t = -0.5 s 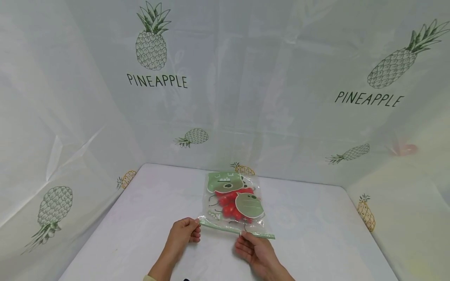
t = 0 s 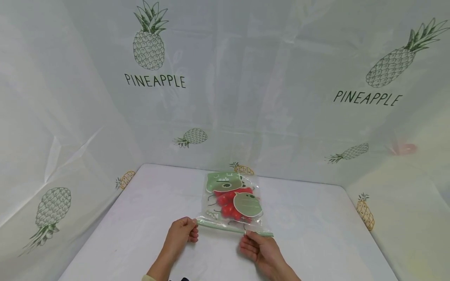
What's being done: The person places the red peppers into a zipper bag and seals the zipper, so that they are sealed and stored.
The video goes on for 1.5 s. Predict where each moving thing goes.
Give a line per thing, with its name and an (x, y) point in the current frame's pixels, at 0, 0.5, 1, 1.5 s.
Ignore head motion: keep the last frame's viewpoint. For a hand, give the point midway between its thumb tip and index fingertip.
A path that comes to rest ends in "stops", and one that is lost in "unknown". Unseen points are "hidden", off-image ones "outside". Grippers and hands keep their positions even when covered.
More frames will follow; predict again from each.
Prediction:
left hand: (197, 228) (191, 224) (190, 227) (185, 233)
right hand: (246, 236) (261, 237) (263, 242) (259, 249)

